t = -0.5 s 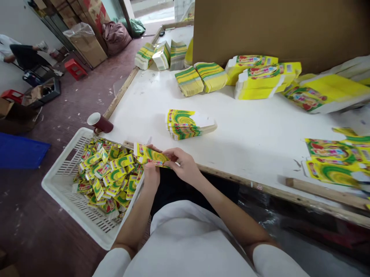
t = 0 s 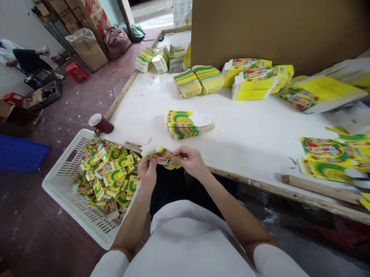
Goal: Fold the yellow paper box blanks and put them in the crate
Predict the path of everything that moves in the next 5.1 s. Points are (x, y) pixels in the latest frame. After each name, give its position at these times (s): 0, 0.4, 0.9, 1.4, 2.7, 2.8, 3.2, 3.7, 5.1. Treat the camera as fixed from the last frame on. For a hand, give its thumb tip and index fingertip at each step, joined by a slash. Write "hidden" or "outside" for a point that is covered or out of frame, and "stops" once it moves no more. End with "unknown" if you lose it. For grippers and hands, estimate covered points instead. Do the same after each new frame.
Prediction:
yellow paper box blank: (160, 155) (163, 162) (171, 166) (166, 163) hidden hidden hidden hidden hidden
yellow paper box blank: hidden hidden hidden (184, 118) (147, 158) (151, 157) (163, 156) (170, 167) (119, 162)
left hand: (155, 158)/(155, 153) (168, 175)/(160, 146) (175, 172)/(171, 159) (171, 172)/(163, 153) (146, 152)/(152, 151) (145, 154)/(153, 149) (149, 163)/(150, 146) (175, 172)/(167, 151) (130, 165)/(117, 155)
right hand: (166, 160)/(169, 161) (172, 163)/(165, 162) (168, 160)/(167, 143) (170, 173)/(161, 159) (156, 180)/(157, 161) (158, 172)/(159, 158) (175, 156)/(169, 157) (171, 160)/(165, 147) (186, 126)/(185, 114)

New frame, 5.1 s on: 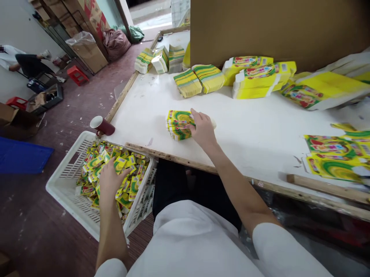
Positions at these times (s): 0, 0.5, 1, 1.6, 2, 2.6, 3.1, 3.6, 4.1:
yellow paper box blank: (184, 118) (161, 148) (162, 157) (168, 166) (171, 169) (162, 167) hidden hidden hidden
yellow paper box blank: hidden hidden hidden hidden hidden (185, 118) (182, 121) (187, 118) (154, 151)
left hand: (131, 166)/(118, 157) (164, 159)/(161, 144) (155, 157)/(154, 151) (177, 173)/(166, 153) (176, 176)/(170, 159) (160, 173)/(156, 155) (145, 166)/(137, 156) (118, 168)/(107, 164) (150, 155)/(148, 137)
right hand: (187, 126)/(186, 115) (170, 157)/(171, 144) (167, 161)/(167, 160) (172, 161)/(173, 140) (167, 173)/(164, 150) (168, 171)/(161, 155) (187, 128)/(185, 121) (188, 127)/(188, 118) (165, 156)/(163, 145)

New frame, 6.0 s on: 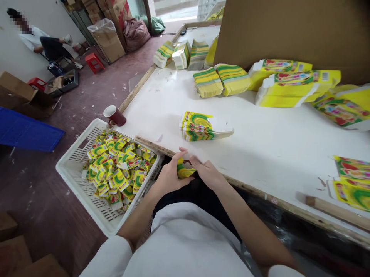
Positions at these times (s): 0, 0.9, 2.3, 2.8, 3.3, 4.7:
yellow paper box blank: hidden (201, 120) (166, 156) (181, 158) (185, 171) (179, 166)
left hand: (192, 178)/(185, 153) (185, 172)/(180, 150) (158, 158)/(163, 141) (169, 174)/(171, 142) (189, 174)/(187, 151) (181, 175)/(179, 150)
right hand: (188, 154)/(179, 149) (188, 170)/(181, 166) (172, 168)/(173, 157) (191, 159)/(187, 163) (184, 159)/(181, 147) (182, 173)/(177, 170)

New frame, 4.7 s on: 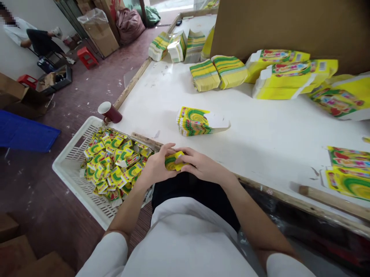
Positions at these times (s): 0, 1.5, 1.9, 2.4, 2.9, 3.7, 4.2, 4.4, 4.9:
yellow paper box blank: (175, 161) (173, 152) (174, 151) (136, 154) hidden hidden hidden hidden hidden
yellow paper box blank: hidden hidden (196, 116) (196, 116) (194, 117) (157, 151) (180, 151) (178, 155) (182, 170)
left hand: (178, 170)/(175, 145) (165, 150)/(156, 146) (166, 150)/(157, 147) (130, 153)/(124, 152) (141, 149)/(135, 142) (147, 143)/(159, 142) (161, 164)/(163, 139) (182, 171)/(175, 144) (181, 174)/(183, 157)
right hand: (179, 168)/(173, 165) (181, 161)/(177, 155) (181, 159)/(176, 152) (192, 136)/(199, 116) (201, 127)/(201, 116) (162, 174)/(164, 153) (192, 152)/(183, 151) (183, 163)/(174, 157) (182, 167)/(171, 149)

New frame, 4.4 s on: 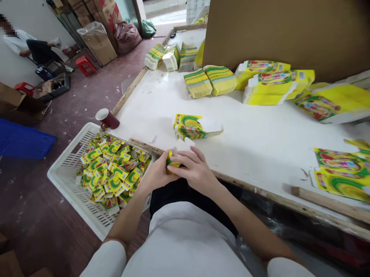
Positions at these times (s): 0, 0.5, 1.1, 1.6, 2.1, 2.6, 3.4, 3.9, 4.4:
yellow paper box blank: (173, 160) (178, 174) (173, 166) (171, 164) (171, 157) (171, 154) hidden hidden hidden
yellow paper box blank: hidden hidden hidden hidden hidden (190, 121) (191, 122) (161, 156) (171, 159)
left hand: (179, 176)/(172, 149) (179, 179)/(180, 162) (175, 175)/(171, 154) (176, 173)/(169, 150) (163, 157)/(154, 150) (164, 155)/(157, 149) (118, 160)/(110, 156) (162, 156)/(164, 144) (162, 156)/(164, 151)
right hand: (180, 167)/(170, 162) (178, 172)/(168, 154) (178, 176)/(169, 170) (174, 173)/(167, 167) (176, 165)/(173, 149) (176, 165)/(175, 154) (194, 134)/(196, 119) (173, 166)/(173, 152) (178, 160)/(177, 159)

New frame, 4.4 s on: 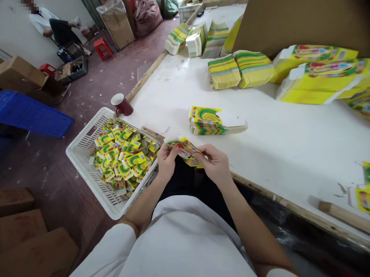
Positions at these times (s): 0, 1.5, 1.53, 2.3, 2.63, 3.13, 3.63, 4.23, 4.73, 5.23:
yellow paper box blank: (207, 114) (207, 114) (207, 114) (207, 114) (207, 114) (208, 114) (178, 140) (184, 145) (193, 158) (186, 158)
left hand: (176, 147)/(178, 142) (186, 164)/(184, 147) (187, 165)/(185, 147) (179, 149)/(170, 139) (179, 149)/(171, 142) (130, 148)/(124, 144) (176, 147)/(176, 134) (163, 142)/(171, 135) (200, 173)/(192, 143) (193, 170)/(187, 148)
right hand: (192, 154)/(191, 152) (193, 163)/(185, 153) (193, 163)/(185, 154) (196, 155)/(192, 147) (195, 159)/(193, 152) (212, 125)/(216, 110) (187, 149)/(190, 137) (201, 147)/(195, 145) (200, 151)/(195, 136) (186, 168)/(178, 154)

